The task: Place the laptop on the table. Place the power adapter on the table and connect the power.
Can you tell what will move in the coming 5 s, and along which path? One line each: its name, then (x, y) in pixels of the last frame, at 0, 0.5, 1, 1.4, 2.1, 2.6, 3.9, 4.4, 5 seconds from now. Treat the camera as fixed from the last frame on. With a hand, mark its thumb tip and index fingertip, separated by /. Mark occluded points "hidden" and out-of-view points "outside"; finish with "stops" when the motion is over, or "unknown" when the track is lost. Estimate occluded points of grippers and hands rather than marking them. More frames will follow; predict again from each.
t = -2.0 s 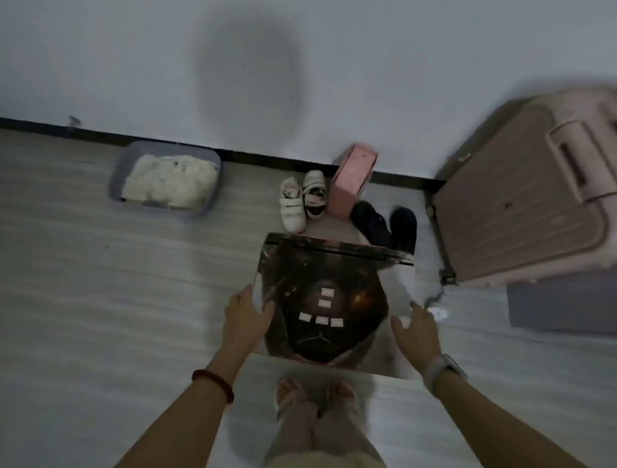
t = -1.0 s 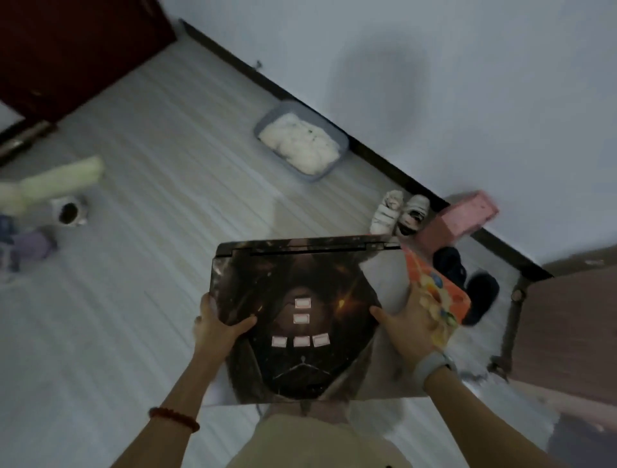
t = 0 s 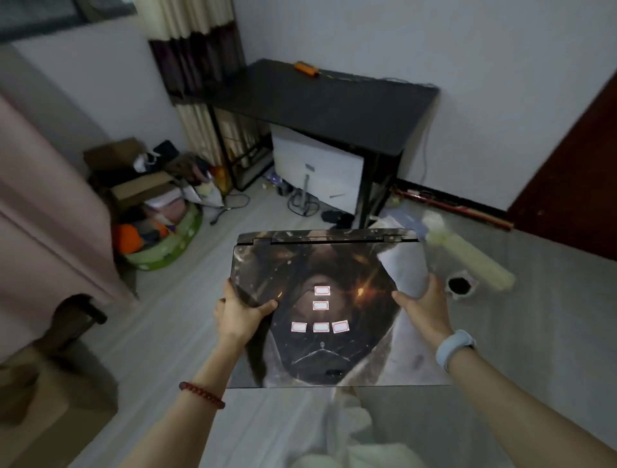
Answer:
laptop with dark printed skin: (333, 307) (275, 159) (255, 108) (278, 95) (317, 94) (321, 95) hidden hidden hidden
black power adapter with cable: hidden hidden hidden hidden hidden hidden hidden (107, 139) (113, 170)
left hand: (278, 300)/(241, 280) (235, 155)/(203, 147) (227, 104)/(207, 99) (255, 87)/(241, 82) (301, 85)/(293, 83) (306, 87)/(296, 83) (167, 95)/(163, 98) (130, 144)/(126, 148) (127, 180)/(127, 175)
right hand: (391, 293)/(417, 277) (313, 141)/(331, 133) (283, 95)/(297, 94) (302, 89)/(313, 91) (335, 90)/(350, 95) (341, 93)/(355, 96) (195, 89)/(194, 94) (149, 128)/(148, 132) (139, 152)/(134, 154)

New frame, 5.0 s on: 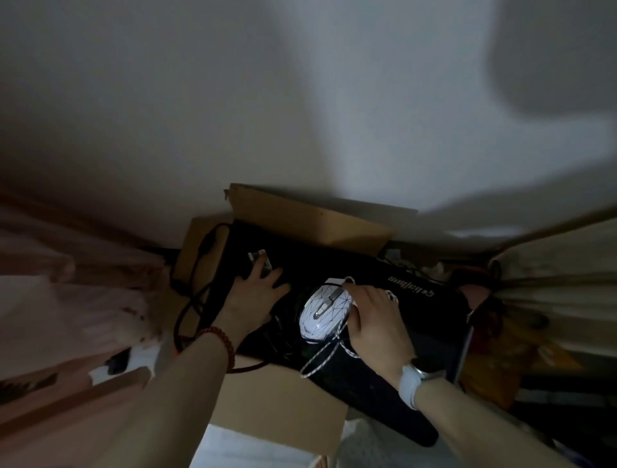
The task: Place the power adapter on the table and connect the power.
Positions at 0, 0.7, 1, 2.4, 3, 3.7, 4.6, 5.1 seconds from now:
black power adapter with cable: (260, 270) (185, 302) (188, 382) (361, 456) outside hidden hidden hidden
left hand: (266, 313)/(286, 280) (230, 331)/(237, 292) (216, 344)/(212, 291) (257, 395)/(243, 346) (160, 456)/(182, 392) unknown
right hand: (351, 307)/(342, 280) (233, 337)/(230, 353) (239, 363)/(217, 416) outside outside unknown

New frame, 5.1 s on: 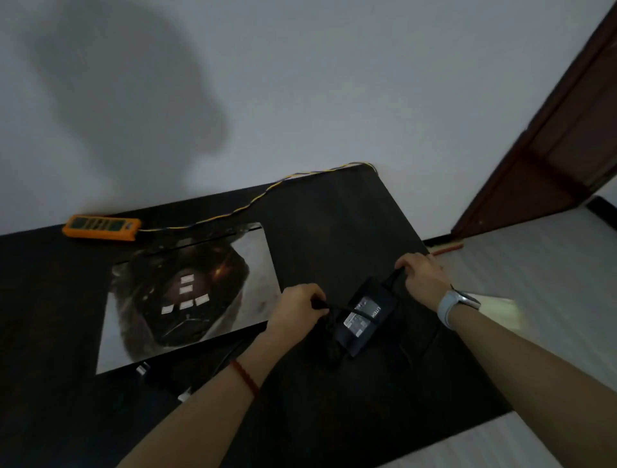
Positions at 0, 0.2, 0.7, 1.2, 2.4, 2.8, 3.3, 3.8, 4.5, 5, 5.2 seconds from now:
black power adapter with cable: (364, 317) (362, 307) (360, 299) (361, 290) (333, 290) (333, 268) (229, 215) (216, 212) (218, 228) stops
left hand: (324, 305)/(324, 294) (329, 284)/(324, 275) (316, 274)/(313, 265) (219, 360)/(200, 337) (181, 239)/(166, 218) (206, 200)/(204, 204) (201, 236)/(204, 239) (210, 232)/(213, 235) (204, 236)/(206, 236) (206, 235)/(209, 228) (207, 235)/(210, 230)
right hand: (413, 271)/(397, 267) (399, 261)/(386, 259) (356, 246)/(356, 258) (287, 290)/(278, 276) (256, 222)/(253, 224) (258, 203)/(252, 200) (240, 211)/(235, 210) (218, 213)/(215, 203) (222, 221)/(217, 224) (223, 225)/(218, 228) (224, 227)/(218, 228)

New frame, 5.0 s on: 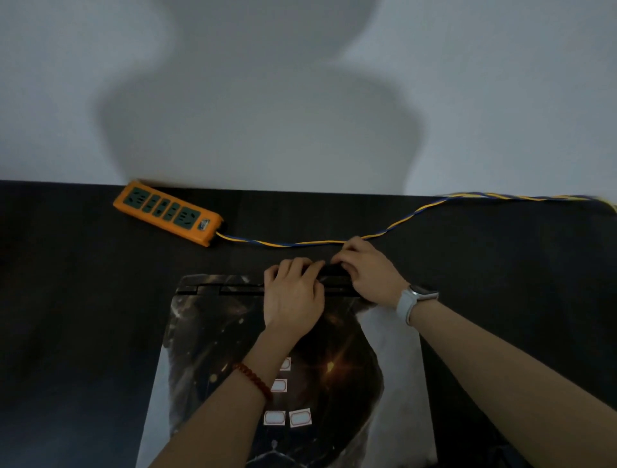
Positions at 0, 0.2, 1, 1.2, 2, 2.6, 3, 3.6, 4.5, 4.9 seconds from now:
black power adapter with cable: (334, 269) (334, 271) (523, 451) (504, 442) (496, 269) (513, 261) (529, 264) (567, 237) (525, 273) (531, 276)
left hand: (315, 277)/(318, 258) (316, 276)/(319, 261) outside/(434, 459) outside (460, 319)/(462, 321) (454, 367)/(449, 362) (546, 379)/(555, 392) (452, 206)/(441, 199) (197, 234)/(195, 196) (192, 230)/(183, 192)
right hand: (343, 262)/(330, 260) (343, 265)/(330, 260) outside outside/(590, 465) (522, 289)/(514, 246) (495, 346)/(475, 331) (546, 367)/(517, 342) (615, 219)/(579, 206) (240, 210)/(226, 181) (234, 253)/(226, 236)

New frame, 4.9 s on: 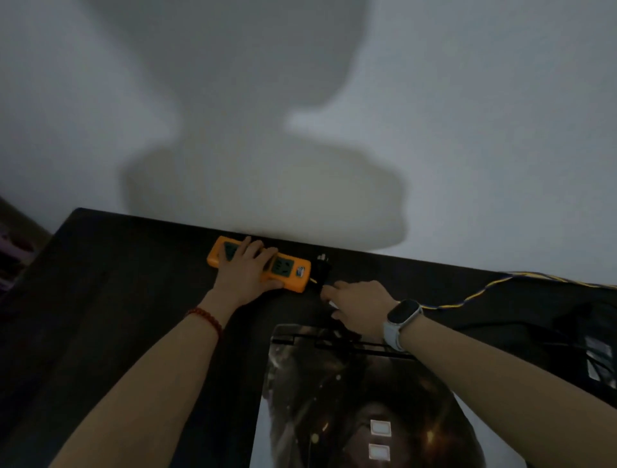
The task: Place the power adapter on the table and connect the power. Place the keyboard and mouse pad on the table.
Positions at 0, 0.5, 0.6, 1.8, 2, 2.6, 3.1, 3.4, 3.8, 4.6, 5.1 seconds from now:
black power adapter with cable: (598, 359) (576, 343) (570, 343) (542, 340) (543, 339) (561, 365) stops
orange power strip: (258, 264) (261, 278) (261, 278) (260, 276) (259, 273) (261, 266) stops
left hand: (281, 280)/(275, 243) (284, 287)/(274, 254) (281, 288)/(273, 253) (279, 288)/(270, 250) (278, 287)/(273, 248) (252, 311)/(231, 273) outside unknown
right hand: (332, 308)/(320, 290) (325, 245)/(321, 242) (326, 243)/(320, 246) (287, 264)/(287, 255) (287, 264)/(289, 257) (294, 316)/(286, 295) outside unknown

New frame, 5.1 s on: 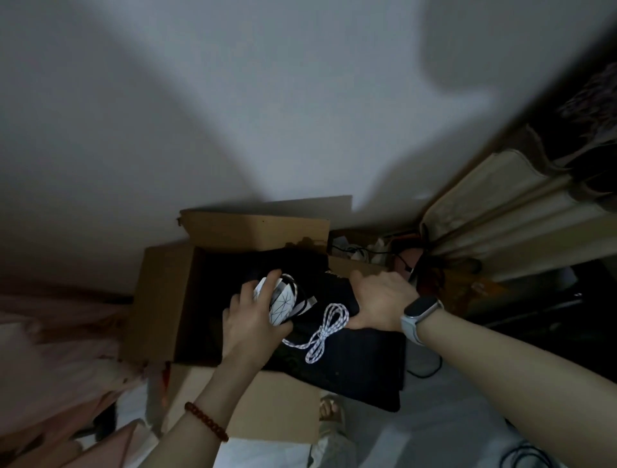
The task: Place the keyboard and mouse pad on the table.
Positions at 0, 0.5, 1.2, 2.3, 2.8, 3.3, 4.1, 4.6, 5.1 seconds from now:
white wired mouse: (276, 299) (282, 372) hidden hidden hidden hidden hidden hidden hidden
black mouse pad with green print: (330, 333) outside hidden hidden hidden hidden hidden hidden hidden
black keyboard: hidden (341, 327) hidden hidden outside outside stops
left hand: (289, 322)/(275, 270) (310, 412)/(295, 293) unknown
right hand: (333, 323)/(358, 290) (472, 440)/(508, 358) unknown

